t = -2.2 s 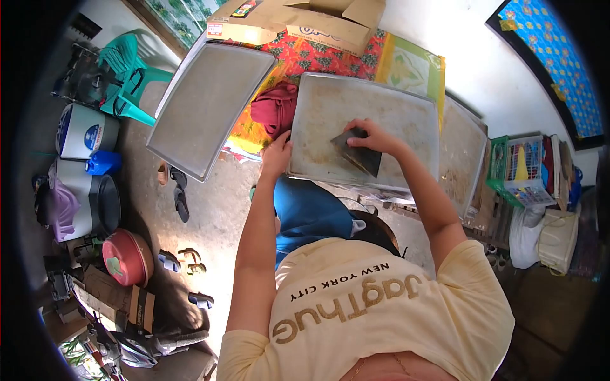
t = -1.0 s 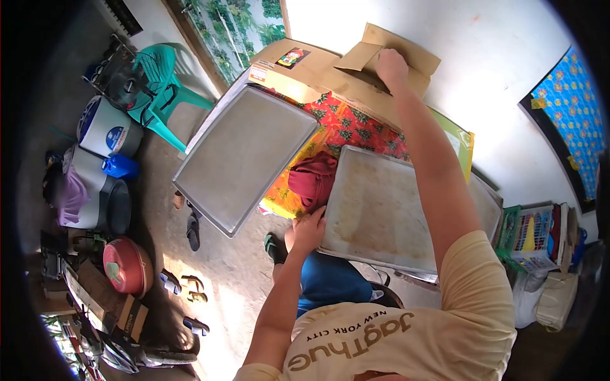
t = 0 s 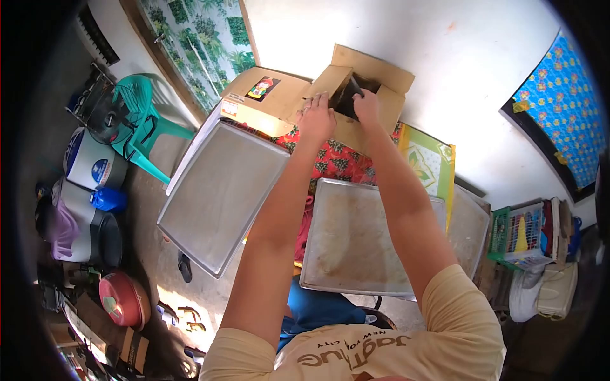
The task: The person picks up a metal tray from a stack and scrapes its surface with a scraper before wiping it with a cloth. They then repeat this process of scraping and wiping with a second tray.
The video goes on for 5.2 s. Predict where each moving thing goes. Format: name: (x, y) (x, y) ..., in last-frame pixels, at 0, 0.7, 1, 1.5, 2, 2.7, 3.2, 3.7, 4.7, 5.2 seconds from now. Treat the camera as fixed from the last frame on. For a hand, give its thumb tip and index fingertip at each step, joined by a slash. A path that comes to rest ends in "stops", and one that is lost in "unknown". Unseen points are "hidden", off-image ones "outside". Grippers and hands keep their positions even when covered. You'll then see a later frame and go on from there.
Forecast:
black flat scraper: (351, 95) (347, 93) (351, 89) (365, 86) (381, 94) (439, 260) (441, 262) (419, 263) (396, 243) (398, 227)
left hand: (331, 109)/(323, 91) (336, 108)/(333, 91) (335, 111)/(331, 91) (332, 110)/(330, 93) (338, 131)/(331, 109) (310, 269)/(301, 255) (306, 269)/(301, 256) (305, 269)/(301, 257) (307, 273)/(302, 258) (307, 274)/(303, 259)
right hand: (355, 94)/(356, 90) (347, 93)/(353, 89) (356, 88)/(362, 84) (366, 93)/(368, 86) (389, 108)/(392, 101) (444, 251)/(456, 242) (435, 263)/(454, 246) (414, 266)/(433, 249) (389, 243)/(409, 224) (392, 226)/(406, 210)

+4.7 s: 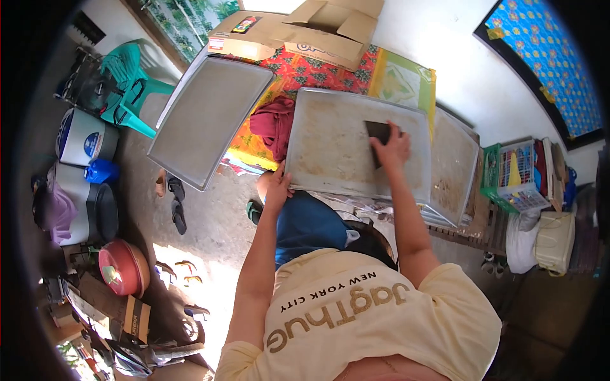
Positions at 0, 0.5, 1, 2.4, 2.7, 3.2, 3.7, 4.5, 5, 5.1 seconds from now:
black flat scraper: (378, 141) (379, 128) (311, 145) (341, 172) (351, 175) (406, 161) (386, 165) (395, 148) (353, 166) (347, 162)
stained metal baking tray: (360, 143) (360, 142) (359, 143) (361, 143) (362, 144) (364, 138) (366, 139) (364, 139) (372, 138) (372, 138)
left hand: (291, 174)/(285, 162) (290, 173)/(286, 161) (287, 173)/(286, 161) (287, 173)/(286, 161) (288, 172)/(287, 162) (290, 160)/(289, 149) (289, 161)/(288, 152) (288, 165)/(277, 151) (335, 181)/(343, 159) (330, 173)/(336, 157)
right hand: (371, 141)/(390, 122) (373, 126)/(385, 111) (315, 160)/(307, 141) (344, 186)/(336, 167) (353, 189)/(346, 171) (405, 173)/(406, 154) (383, 177)/(386, 158) (400, 139)/(404, 129) (359, 160)/(363, 147) (367, 153)/(372, 143)

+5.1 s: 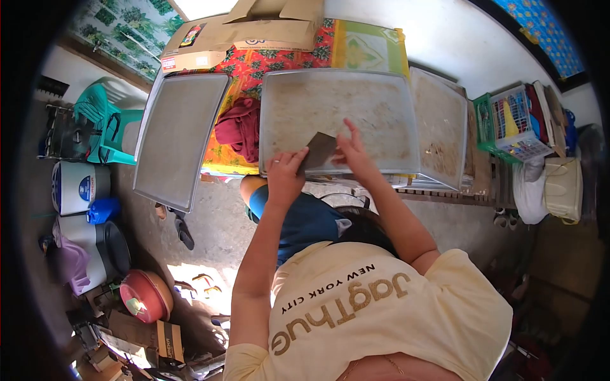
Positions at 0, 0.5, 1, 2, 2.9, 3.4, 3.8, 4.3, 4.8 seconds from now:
black flat scraper: (317, 151) (248, 158) (252, 162) (247, 157) (256, 155) (251, 164) (255, 162) (240, 162) (247, 156)
left hand: (303, 167)/(305, 149) (250, 170)/(251, 181) (256, 174)/(256, 187) (251, 170)/(253, 176) (253, 165)/(254, 173) (254, 177)/(255, 189) (254, 175)/(254, 186) (242, 176)/(242, 187) (247, 170)/(249, 173)
right hand: (335, 138)/(341, 124) (392, 123)/(404, 114) stops

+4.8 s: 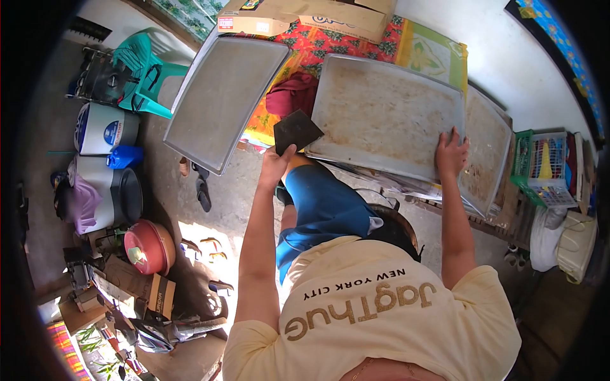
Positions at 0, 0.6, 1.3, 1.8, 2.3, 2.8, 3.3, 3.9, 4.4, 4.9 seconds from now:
black flat scraper: (296, 131) (313, 135) (378, 134) (390, 145) (400, 146) (399, 149) (398, 139) (431, 143) (432, 147) (433, 152)
left hand: (293, 145)/(294, 149) (308, 142)/(305, 149) (372, 146)/(368, 148) (380, 157)/(374, 152) (390, 157)/(384, 151) (388, 161)/(382, 155) (389, 155)/(383, 150) (422, 157)/(416, 151) (423, 159)/(414, 152) (422, 162)/(416, 156)
right hand: (443, 134)/(456, 128) (443, 134)/(456, 128) (443, 135)/(456, 130) (443, 134)/(455, 128) (443, 134)/(455, 128) (443, 134)/(455, 128) (450, 137)/(456, 129) (466, 141)/(464, 134) stops

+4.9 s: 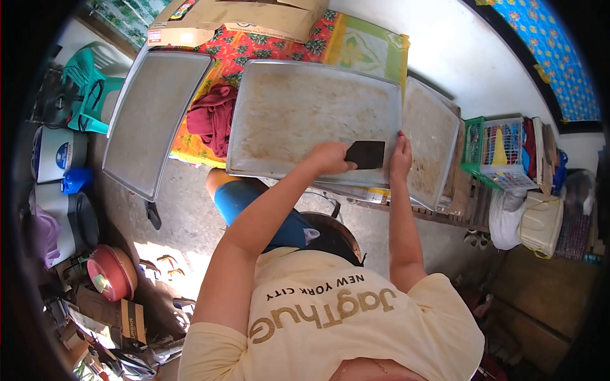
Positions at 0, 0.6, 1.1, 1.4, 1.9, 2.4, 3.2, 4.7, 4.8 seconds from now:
black flat scraper: (365, 155) (347, 118) (324, 83) (317, 92) (311, 91) (312, 91) (309, 89) (308, 91) (311, 93)
left hand: (352, 167)/(347, 161) (342, 135)/(332, 133) (321, 98)/(308, 101) (312, 108)/(301, 110) (307, 109)/(298, 110) stops
right hand: (402, 137)/(400, 132) (400, 137)/(398, 132) (392, 136)/(397, 131) (390, 136)/(397, 131) (387, 137)/(397, 131) (386, 137)/(397, 131) stops

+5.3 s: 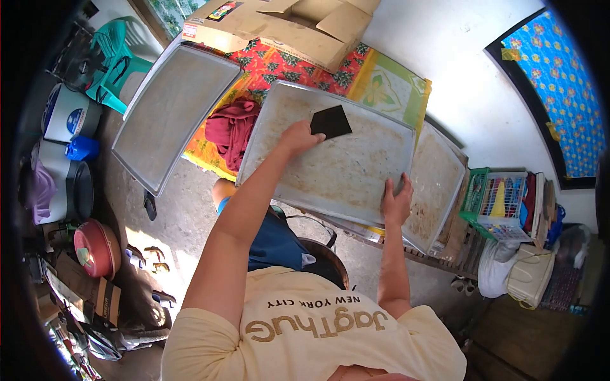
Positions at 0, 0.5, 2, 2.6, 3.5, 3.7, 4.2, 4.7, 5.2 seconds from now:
black flat scraper: (331, 123) (332, 121) (325, 123) (327, 125) (319, 122) (308, 131) stops
left hand: (322, 138)/(315, 136) (325, 137)/(315, 134) (317, 137)/(310, 137) (318, 141)/(312, 139) (312, 139)/(306, 136) (299, 145)/(295, 142) stops

